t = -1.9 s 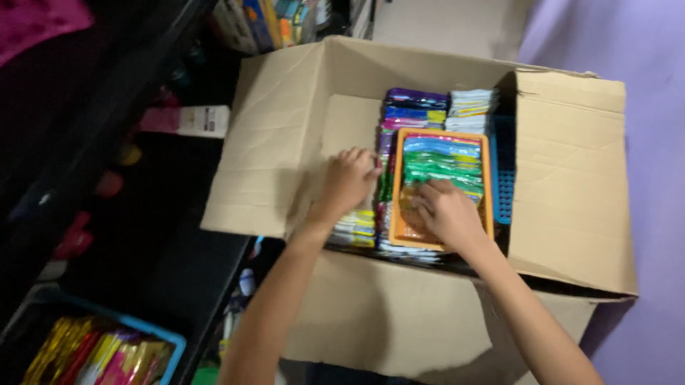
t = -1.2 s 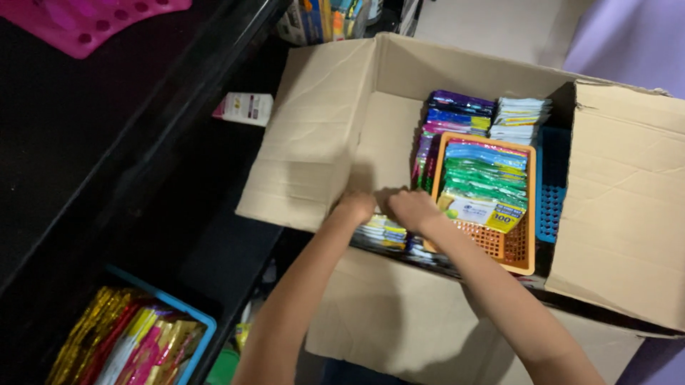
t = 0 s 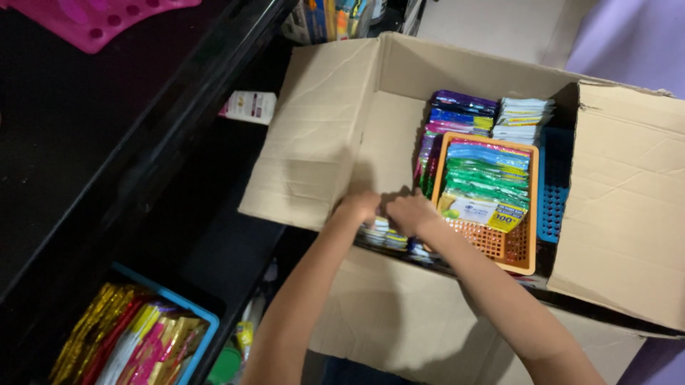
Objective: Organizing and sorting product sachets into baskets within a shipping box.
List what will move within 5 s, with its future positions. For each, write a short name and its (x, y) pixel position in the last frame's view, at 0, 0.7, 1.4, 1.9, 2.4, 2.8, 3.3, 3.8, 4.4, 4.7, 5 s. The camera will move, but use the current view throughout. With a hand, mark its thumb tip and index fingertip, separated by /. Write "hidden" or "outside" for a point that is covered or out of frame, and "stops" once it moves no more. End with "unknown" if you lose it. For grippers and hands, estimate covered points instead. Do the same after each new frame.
bunch of white and yellow sachets: (382, 219) (407, 190) (498, 226) (497, 231) (492, 220) (493, 221) (478, 217) stops
left hand: (368, 230)/(374, 211) (402, 192)/(403, 180) (465, 213)/(466, 209) (467, 241)/(475, 209) (464, 224)/(467, 211) (477, 220)/(470, 210) (458, 209)/(476, 183) (445, 203)/(470, 169) (451, 209)/(475, 166) (465, 220)/(471, 164) (469, 226)/(478, 161)
right hand: (397, 226)/(398, 220) (422, 189)/(418, 184) (536, 229)/(538, 219) (530, 229)/(538, 230) (523, 240)/(520, 225) (519, 222)/(526, 210) (503, 223)/(499, 192) (505, 215)/(503, 177) (510, 211)/(499, 175) (482, 224)/(500, 172) (480, 236)/(502, 173)

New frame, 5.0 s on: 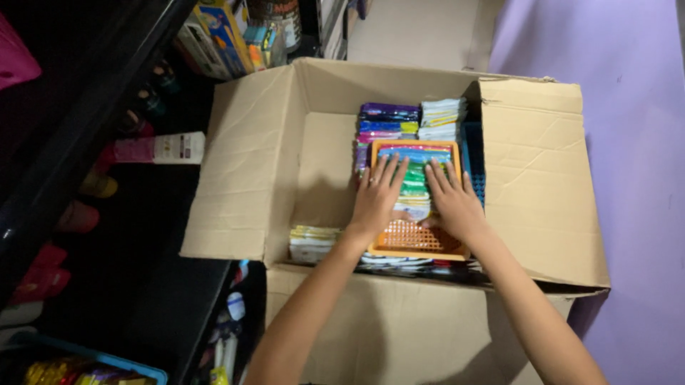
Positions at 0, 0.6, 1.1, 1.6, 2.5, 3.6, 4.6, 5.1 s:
bunch of white and yellow sachets: (316, 235) (316, 235) (325, 241) (327, 238) (327, 204) (419, 221) stops
left hand: (411, 220)/(405, 160) (332, 199)/(328, 181) (314, 222)/(316, 214) (317, 215)/(318, 216) (313, 199)/(320, 185) (408, 236)/(404, 221) (395, 219)/(398, 215) (390, 212)/(397, 208)
right hand: (424, 228)/(429, 167) (366, 220)/(363, 185) (325, 229)/(324, 226) (339, 232)/(343, 229) (333, 212)/(335, 203) (450, 231)/(440, 216) (447, 226)/(445, 223) (449, 224)/(444, 218)

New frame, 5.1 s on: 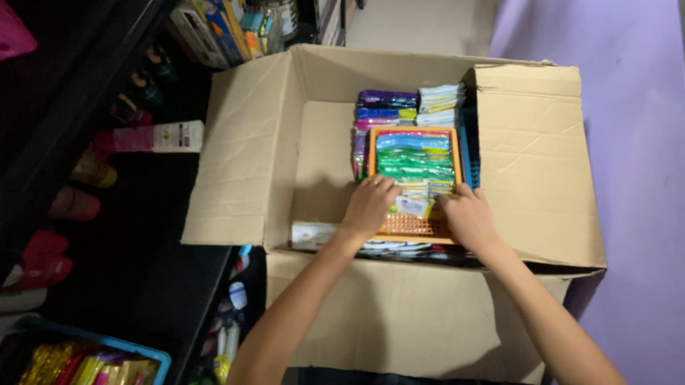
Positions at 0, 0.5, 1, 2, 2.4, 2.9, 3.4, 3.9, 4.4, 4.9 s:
bunch of white and yellow sachets: (420, 203) (414, 203) (414, 199) (398, 207) (411, 202) stops
bunch of white and gold sachets: (314, 233) (314, 233) (314, 233) (314, 233) (321, 246) (318, 240) (321, 239) (321, 215) (322, 213) (322, 204)
left hand: (390, 199)/(397, 195) (408, 226)/(401, 225) (409, 231)/(407, 229) (386, 202)/(385, 201) (318, 221)/(317, 210) (311, 227)/(314, 215) (308, 232)/(313, 222) (310, 202)/(315, 199) (310, 203)/(311, 204) (306, 192)/(312, 190)
right hand: (449, 209)/(444, 204) (439, 224)/(430, 221) (432, 224)/(424, 220) (400, 216)/(398, 207) (332, 233)/(331, 231) (333, 248)/(328, 235) (329, 238)/(327, 232) (331, 215)/(330, 206) (333, 209)/(332, 209) (335, 201)/(330, 196)

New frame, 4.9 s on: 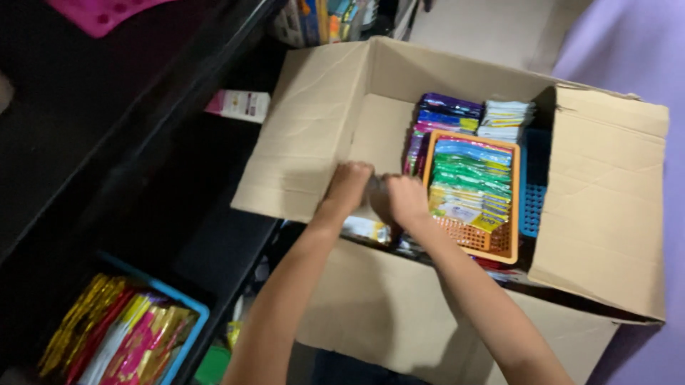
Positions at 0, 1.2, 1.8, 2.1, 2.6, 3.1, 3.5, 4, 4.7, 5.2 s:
bunch of white and gold sachets: (377, 190) (464, 225) (468, 220) (468, 222) (461, 222) (457, 227) stops
bunch of white and gold sachets: (366, 230) (366, 230) (366, 230) (366, 230) (366, 230) (370, 231) (362, 228) (361, 216) (369, 195) (428, 194)
left hand: (364, 176)/(369, 176) (445, 217)/(450, 211) (445, 227)/(468, 182) (440, 226)/(467, 180) (439, 231)/(456, 172) (366, 201)/(363, 189) (355, 195)/(352, 191) (358, 194)/(357, 195) (357, 191)/(356, 195) (405, 190)/(404, 183)
right hand: (391, 190)/(386, 185) (490, 235)/(493, 233) (490, 228)/(496, 222) (488, 225)/(495, 208) (469, 241)/(487, 186) (372, 216)/(369, 208) (376, 244)/(373, 238) (382, 234)/(375, 225) (384, 202)/(383, 201) (456, 198)/(451, 188)

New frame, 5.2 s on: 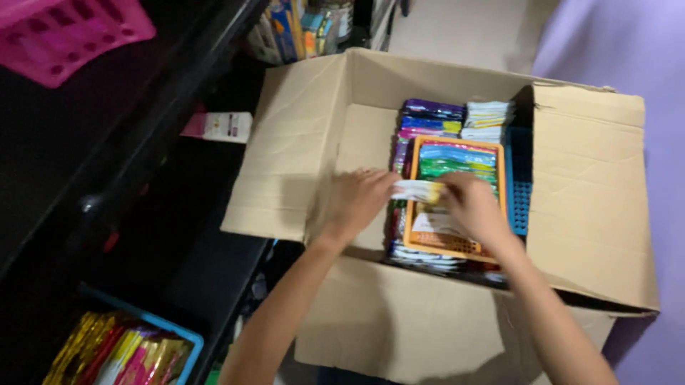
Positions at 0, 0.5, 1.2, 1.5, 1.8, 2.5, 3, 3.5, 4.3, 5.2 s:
orange plastic basket: (456, 198) (456, 198) (456, 198) (456, 198) (456, 198) (456, 198) (451, 198) (408, 175) (365, 188) (362, 192)
bunch of white and gold sachets: (417, 191) (454, 227) (451, 222) (446, 222) (442, 220) (441, 224) (442, 224) hidden hidden hidden
left hand: (396, 190)/(394, 183) (431, 221)/(428, 217) (434, 230)/(442, 214) (435, 229)/(457, 171) (427, 230)/(448, 172) (419, 236)/(440, 169) (407, 176)/(400, 175) (359, 152)/(355, 154) (333, 168)/(336, 173) (391, 129)/(392, 129)
right hand: (445, 194)/(440, 184) (488, 232)/(488, 223) (471, 232)/(475, 222) (464, 239)/(465, 177) (467, 233)/(467, 178) (462, 242)/(468, 174) (487, 184)/(485, 176) (448, 168)/(445, 157) (401, 181)/(399, 183) (442, 144)/(444, 145)

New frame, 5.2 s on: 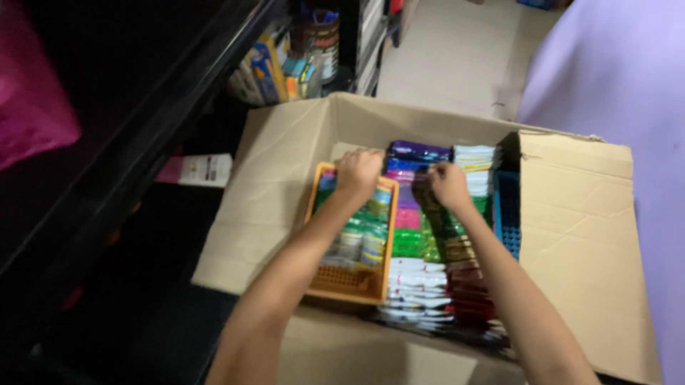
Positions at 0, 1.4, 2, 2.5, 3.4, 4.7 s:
bunch of purple sachets: (420, 151) (415, 157) (412, 158) (405, 151) (340, 263) (335, 268)
left hand: (376, 161)/(377, 161) (401, 169)/(404, 158) (398, 168)/(400, 154) (390, 157)/(389, 160) (337, 247)/(341, 231) (332, 246)/(338, 234)
right hand: (429, 172)/(431, 173) (435, 171)/(432, 154) (430, 171)/(424, 156) (415, 178)/(420, 161) (369, 259)/(358, 243) (362, 261)/(361, 245)

